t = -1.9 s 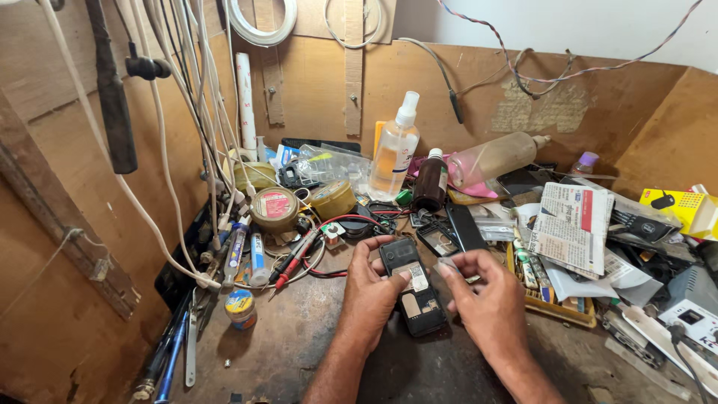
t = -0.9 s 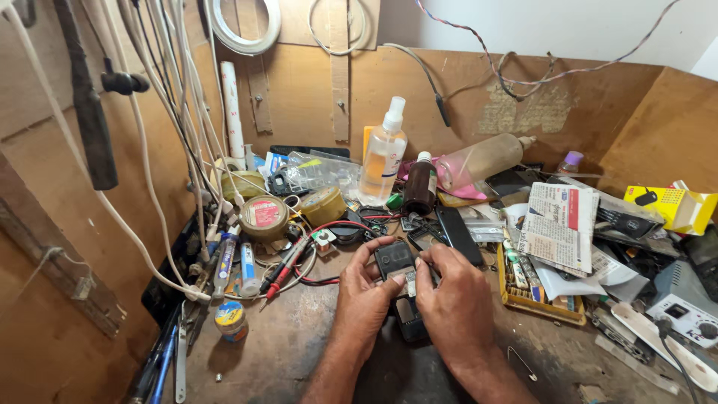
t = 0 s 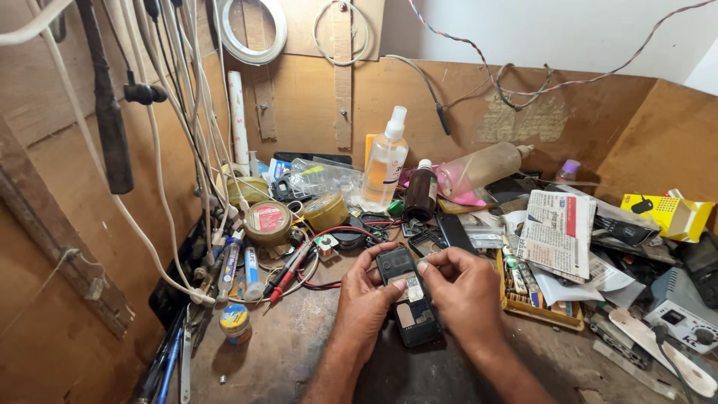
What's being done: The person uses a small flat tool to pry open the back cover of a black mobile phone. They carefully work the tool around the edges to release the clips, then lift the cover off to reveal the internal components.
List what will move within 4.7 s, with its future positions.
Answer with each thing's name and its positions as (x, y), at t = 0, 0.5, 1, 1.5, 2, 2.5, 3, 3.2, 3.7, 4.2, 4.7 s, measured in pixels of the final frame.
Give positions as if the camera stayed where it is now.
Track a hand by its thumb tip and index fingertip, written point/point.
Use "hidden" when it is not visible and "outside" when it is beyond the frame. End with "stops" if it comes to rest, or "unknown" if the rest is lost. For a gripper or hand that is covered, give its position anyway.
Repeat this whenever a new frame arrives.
black mobile phone: (408, 297) (409, 299) (409, 300) (411, 299) (409, 298) (408, 300) (403, 291) (405, 292) (403, 291) (403, 293) (394, 284)
small flat metal pry tool with yellow band: hidden (441, 296) (441, 296) (442, 298) (444, 300) (432, 290) (446, 309) (434, 286) (445, 304) (429, 286) (442, 313)
left hand: (404, 285)/(395, 244) (405, 287)/(397, 247) (405, 288)/(397, 246) (405, 289)/(398, 248) (404, 287)/(398, 245) (404, 288)/(398, 247) (396, 277)/(390, 246) (397, 278)/(389, 249) (399, 276)/(391, 248) (397, 278)/(385, 249) (387, 266)/(384, 251)
right hand: (421, 263)/(424, 266) (422, 265)/(425, 267) (423, 268)/(426, 270) (423, 268)/(426, 273) (425, 272)/(426, 273) (424, 273)/(426, 277) (430, 277)/(431, 278) (431, 287)/(429, 285) stops

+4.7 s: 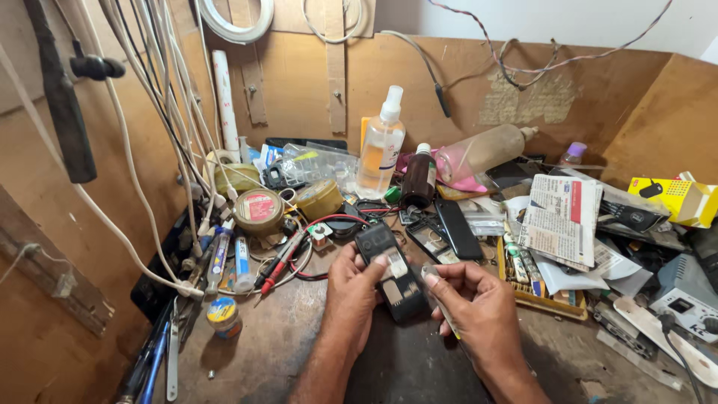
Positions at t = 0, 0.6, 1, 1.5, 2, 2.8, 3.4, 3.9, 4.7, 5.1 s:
black mobile phone: (392, 273) (391, 264) (395, 264) (392, 269) (392, 271) (395, 271) (397, 271) (403, 276) stops
small flat metal pry tool with yellow band: (441, 302) (432, 280) (435, 277) (431, 281) (442, 297) (429, 278) (429, 278) (434, 267) (441, 276) (436, 270)
left hand: (384, 255)/(381, 239) (400, 278)/(386, 239) (404, 278)/(397, 242) (405, 270)/(398, 245) (399, 276)/(396, 250) (402, 274)/(397, 248) (400, 276)/(397, 247) (405, 285)/(379, 223) (409, 283)/(388, 225) (410, 284)/(388, 226)
right hand: (430, 280)/(429, 275) (431, 282)/(432, 274) (433, 282)/(435, 275) (428, 284)/(431, 277) (428, 287)/(430, 279) (426, 283)/(426, 277) (427, 282)/(426, 278) (429, 268)/(430, 263) (426, 266)/(429, 259) (422, 259)/(425, 255)

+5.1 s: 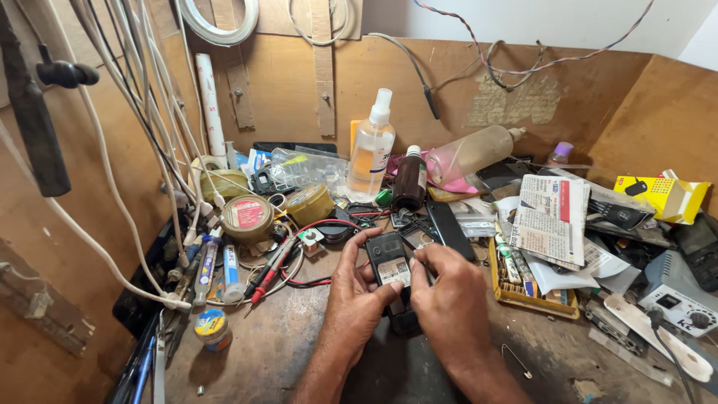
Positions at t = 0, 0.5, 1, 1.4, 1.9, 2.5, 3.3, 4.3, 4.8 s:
small flat metal pry tool with yellow band: (429, 273) (432, 290) (417, 258) (416, 257) (426, 270) (437, 284) (436, 286) (417, 266) (428, 273)
left hand: (403, 287)/(380, 229) (399, 286)/(380, 228) (401, 288)/(383, 229) (403, 288)/(384, 231) (404, 288)/(387, 232) (403, 288)/(388, 233) (403, 288)/(389, 234) (395, 278)/(386, 241) (397, 278)/(388, 243)

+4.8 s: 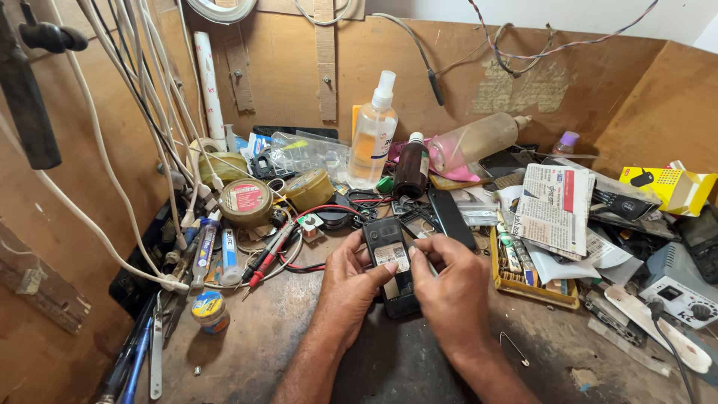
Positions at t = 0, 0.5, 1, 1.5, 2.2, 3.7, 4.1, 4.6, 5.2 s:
black mobile phone: (393, 267) (393, 268) (392, 267) (393, 268) (378, 251) (375, 251) (381, 248) (409, 254) (393, 262)
small flat metal pry tool with yellow band: (427, 261) (433, 282) (430, 267) (434, 284) (422, 259) (431, 296) (447, 290) (460, 292) (459, 274)
left hand: (396, 266)/(388, 231) (394, 267)/(390, 231) (396, 267)/(389, 232) (395, 266)/(391, 230) (376, 252)/(365, 221) (373, 247)/(365, 229) (399, 266)/(367, 205) (387, 245)/(376, 223) (385, 249)/(376, 218)
right hand: (413, 250)/(416, 244) (417, 251)/(418, 251) (415, 255)/(420, 251) (418, 252)/(421, 253) (417, 258)/(419, 255) (419, 271)/(418, 266) (441, 259)/(439, 257) (461, 243)/(451, 261) (457, 250)/(450, 243)

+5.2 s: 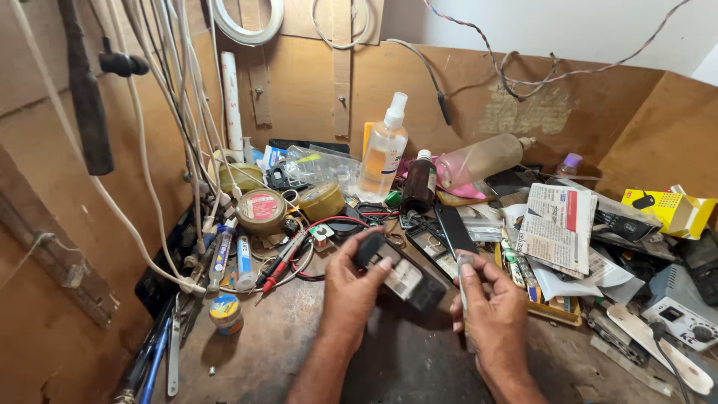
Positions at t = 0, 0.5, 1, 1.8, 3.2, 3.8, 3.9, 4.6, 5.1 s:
black mobile phone: (399, 274) (405, 278) (404, 276) (405, 277) (412, 286) (403, 278) (403, 279) (409, 283) (408, 282)
small flat metal pry tool with yellow band: (463, 288) (408, 241) hidden hidden (423, 257) (415, 251) (413, 250) (404, 242) hidden
left hand: (391, 261)/(384, 230) (400, 265)/(390, 234) (401, 264)/(393, 234) (400, 266)/(392, 236) stops
right hand: (462, 265)/(455, 257) (415, 248)/(412, 236) (409, 249)/(408, 233) (406, 239)/(407, 232) (405, 241)/(405, 244) (406, 253)/(405, 242) (406, 254)/(405, 245) (410, 244)/(406, 240) (403, 239)/(402, 233)

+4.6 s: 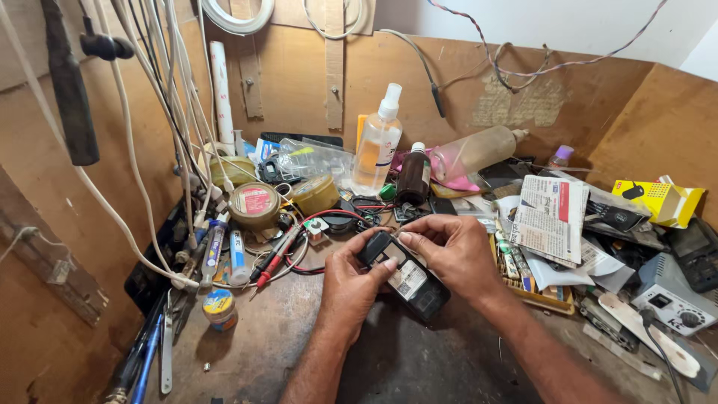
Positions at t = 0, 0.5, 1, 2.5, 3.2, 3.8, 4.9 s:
small flat metal pry tool with yellow band: (398, 236) hidden hidden (406, 233) (419, 252) hidden (419, 235)
right hand: (405, 237)/(401, 233) (397, 232)/(396, 227) (393, 243)/(392, 228) (410, 232)/(409, 230) (424, 261)/(422, 244) (423, 265)/(418, 246) (422, 243)/(416, 233)

